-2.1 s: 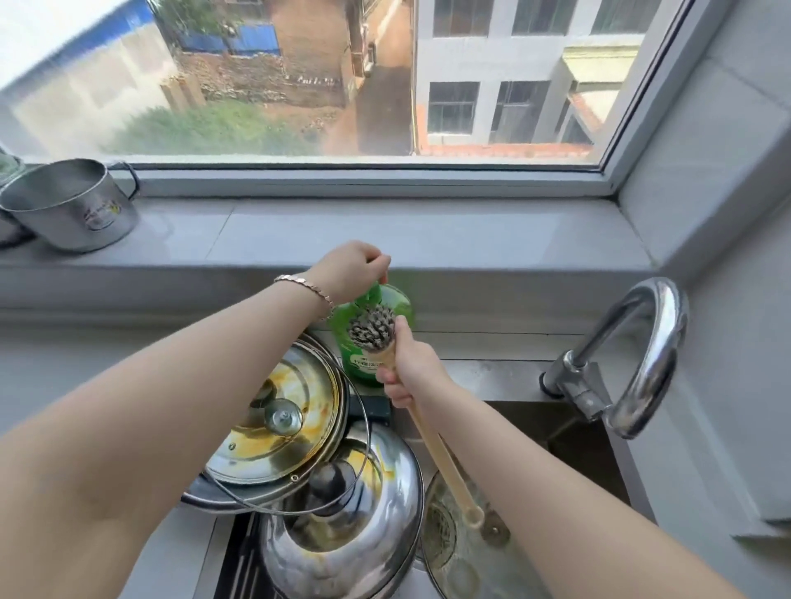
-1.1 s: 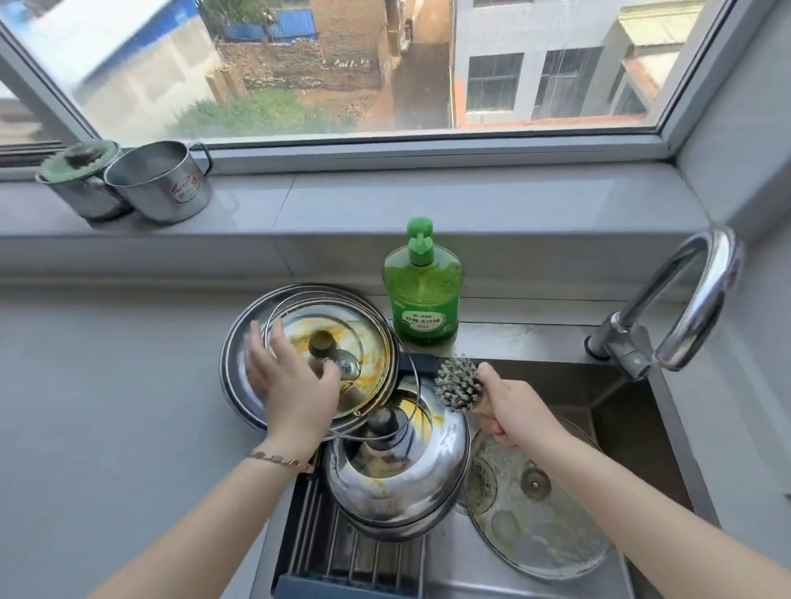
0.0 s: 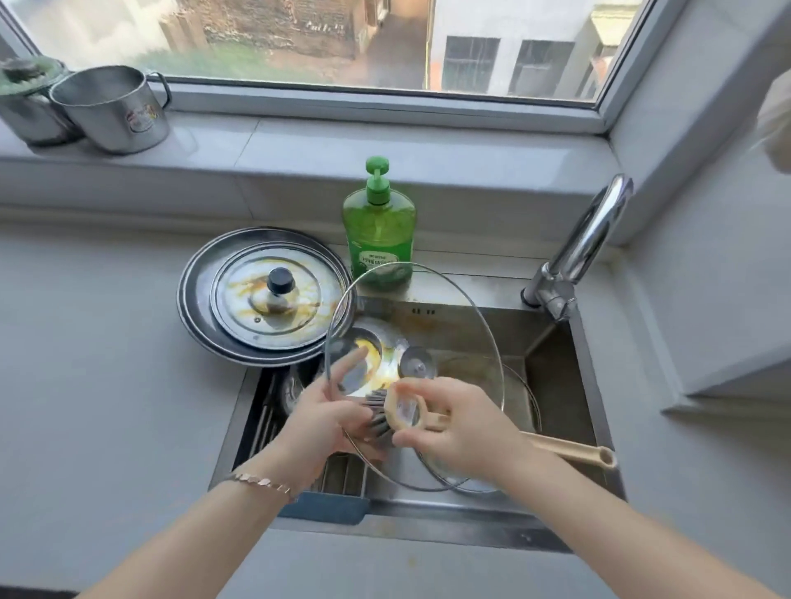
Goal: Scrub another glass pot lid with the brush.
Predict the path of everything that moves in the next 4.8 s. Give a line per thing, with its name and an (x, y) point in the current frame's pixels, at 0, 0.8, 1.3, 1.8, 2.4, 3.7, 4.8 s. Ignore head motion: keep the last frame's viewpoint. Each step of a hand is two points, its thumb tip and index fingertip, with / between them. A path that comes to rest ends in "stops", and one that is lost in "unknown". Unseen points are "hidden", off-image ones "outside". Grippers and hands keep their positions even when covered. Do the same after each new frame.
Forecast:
long-handled dish brush: (414, 415) (480, 391) (469, 379) (449, 387) (437, 433) (473, 414) (463, 472)
large glass lid with metal knob: (415, 374) (453, 413) (477, 454) (480, 465) (470, 435) (445, 379) (434, 398)
left hand: (376, 425)/(376, 355) (411, 460)/(425, 381) (425, 483)/(448, 414) (426, 492)/(456, 418) (418, 475)/(446, 408) (387, 371)/(404, 352) (391, 413)/(397, 374)
right hand: (389, 434)/(386, 383) (468, 398)/(479, 367) (456, 392)/(466, 350) (435, 408)/(443, 356) (422, 460)/(428, 388) (454, 433)/(461, 377) (452, 503)/(445, 443)

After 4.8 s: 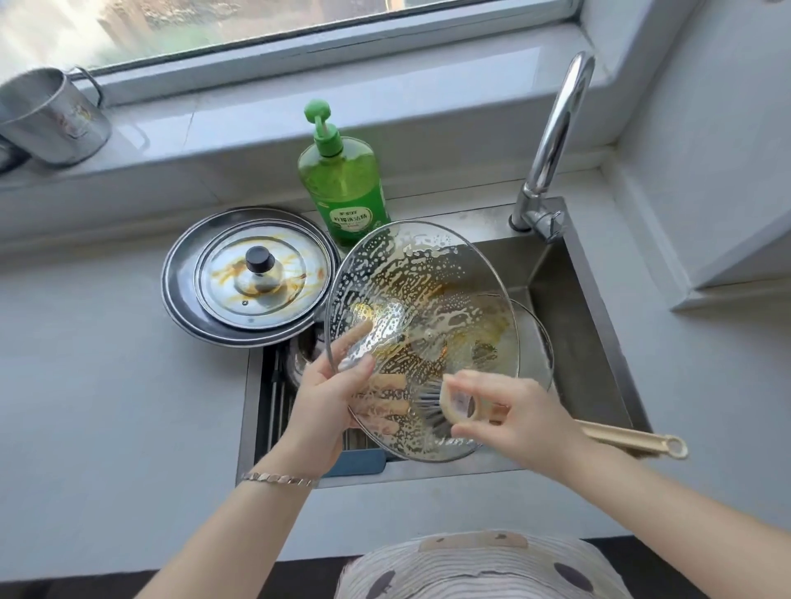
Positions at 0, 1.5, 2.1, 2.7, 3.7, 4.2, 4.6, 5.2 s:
long-handled dish brush: (457, 405) (520, 306) (488, 287) (466, 275) (566, 404) (589, 387) (570, 339) (511, 270)
large glass lid with metal knob: (423, 341) (454, 375) (463, 382) (468, 390) (452, 327) (517, 327) (497, 310) (460, 364)
left hand: (375, 362)/(376, 324) (403, 419)/(411, 350) (412, 421)/(421, 350) (416, 427)/(431, 359) (399, 367)/(399, 317) (531, 405)/(517, 340) (481, 315)/(489, 320) (432, 308)/(454, 326)
right hand: (450, 435)/(436, 381) (497, 322)/(515, 284) (469, 294)/(496, 256) (449, 287)/(474, 246) (537, 331)/(535, 339) (563, 332)/(576, 333) (554, 253)/(540, 276) (499, 258)/(514, 232)

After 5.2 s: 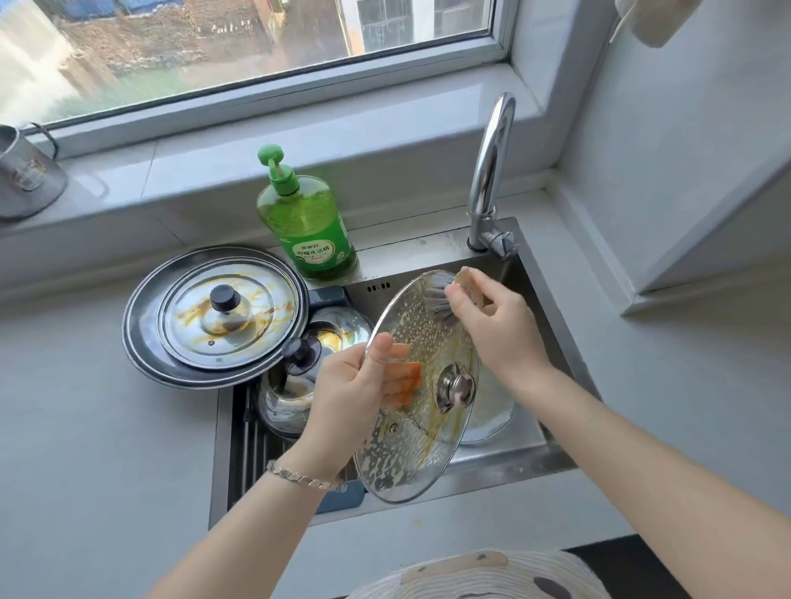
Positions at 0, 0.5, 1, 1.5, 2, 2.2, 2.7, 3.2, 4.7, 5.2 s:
long-handled dish brush: (460, 291) (429, 331) (445, 363) (439, 349) (441, 372) (431, 359) (395, 357) (413, 320) (365, 438) (425, 365)
large glass lid with metal knob: (418, 387) (404, 377) (391, 359) (384, 368) (378, 368) (381, 369) (384, 379) (401, 403) (363, 351) (351, 346)
left hand: (386, 335)/(410, 350) (371, 320)/(398, 338) (382, 315)/(396, 332) (328, 318)/(359, 330) (332, 326)/(358, 337) (366, 335)/(384, 347) (345, 324)/(372, 342) (353, 339)/(383, 362) (289, 321)/(324, 336) (271, 318)/(309, 333)
right hand: (446, 282)/(460, 255) (420, 331)/(420, 301) (426, 362)/(423, 338) (430, 346)/(432, 328) (439, 345)/(434, 360) (419, 353)/(421, 338) (382, 359)/(379, 327) (400, 307)/(394, 296) (345, 450)/(336, 410) (417, 364)/(411, 334)

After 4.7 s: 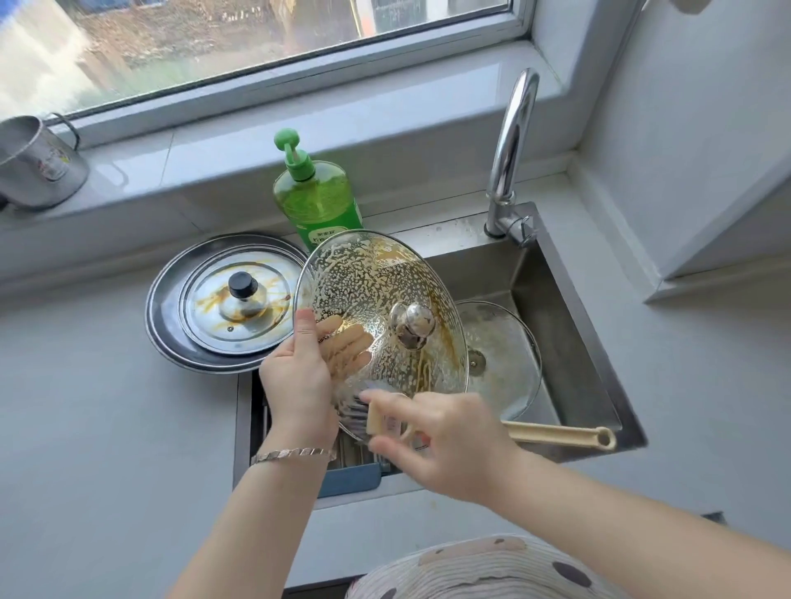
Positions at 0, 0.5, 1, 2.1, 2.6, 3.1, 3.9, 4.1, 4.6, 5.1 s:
long-handled dish brush: (386, 421) (444, 350) (447, 412) (460, 328) (505, 337) (430, 352) (461, 351) (405, 386) (466, 353) (468, 383)
large glass lid with metal knob: (382, 336) (370, 331) (364, 329) (424, 390) (444, 328) (413, 328) (387, 321) (395, 324) (370, 321) (404, 348)
left hand: (308, 305)/(343, 321) (291, 303)/(328, 318) (282, 302)/(317, 315) (349, 305)/(373, 333) (413, 327)/(436, 328) (331, 316)/(379, 307) (306, 318)/(357, 311) (311, 320)/(361, 311) (276, 327)/(332, 318) (309, 334)/(361, 336)
right hand: (366, 432)/(355, 394) (435, 349)/(429, 319) (435, 410)/(423, 382) (420, 368)/(430, 337) (470, 304)/(480, 313) (416, 357)/(426, 306) (450, 348)/(450, 321) (391, 398)/(387, 349) (452, 355)/(451, 316) (452, 394)/(441, 352)

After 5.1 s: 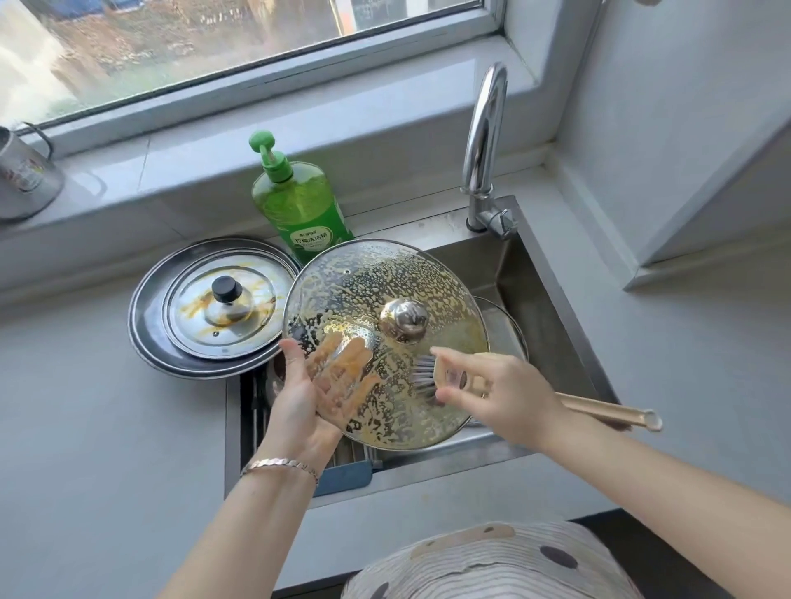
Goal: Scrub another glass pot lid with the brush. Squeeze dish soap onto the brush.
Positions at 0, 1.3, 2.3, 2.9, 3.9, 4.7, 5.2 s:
long-handled dish brush: (450, 375) (490, 295) (479, 359) (477, 366) (570, 330) (530, 322) (450, 289)
large glass lid with metal knob: (386, 343) (418, 377) (371, 327) (380, 326) (473, 374) stops
left hand: (290, 334)/(343, 334) (326, 332)/(374, 355) (279, 302)/(329, 312) (300, 310)/(344, 315) (482, 315)/(474, 339) (465, 336)/(439, 312) (389, 282)/(395, 283)
right hand: (434, 387)/(422, 346) (475, 288)/(475, 262) (470, 357)/(476, 331) (465, 369)/(464, 334) (557, 327)/(557, 330) (516, 318)/(518, 312) (440, 282)/(447, 306)

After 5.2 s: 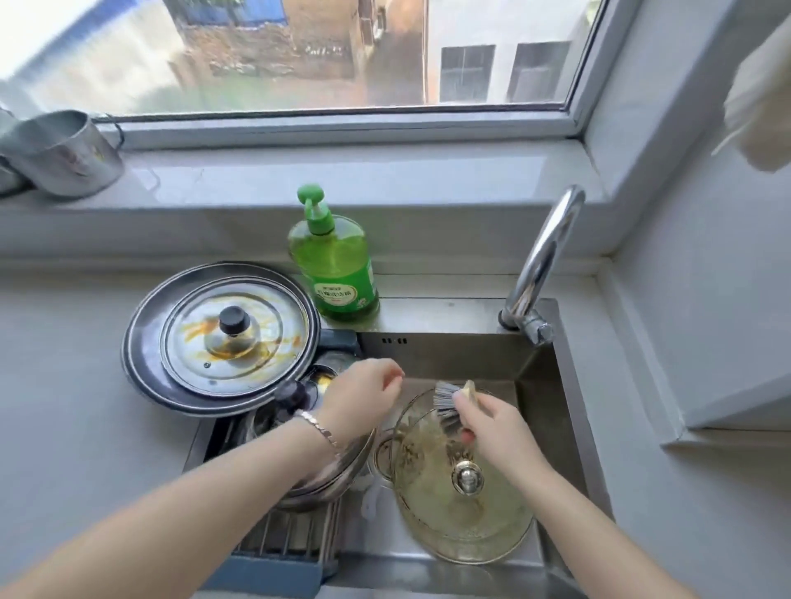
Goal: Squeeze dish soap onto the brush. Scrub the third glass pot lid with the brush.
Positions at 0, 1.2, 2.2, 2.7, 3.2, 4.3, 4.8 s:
long-handled dish brush: (462, 403) (329, 275) (315, 277) (319, 284) (318, 366) (329, 387) (334, 399)
left hand: (398, 371)/(404, 371) (329, 209)/(344, 196) (330, 182)/(337, 198) (314, 177)/(329, 204) (207, 355)/(181, 335) (174, 322)/(202, 341) (173, 298)/(202, 311)
right hand: (453, 391)/(454, 420) (340, 243)/(317, 273) (325, 245)/(300, 273) (328, 251)/(309, 282) (326, 333)/(335, 364) (336, 354)/(328, 390) (343, 360)/(339, 402)

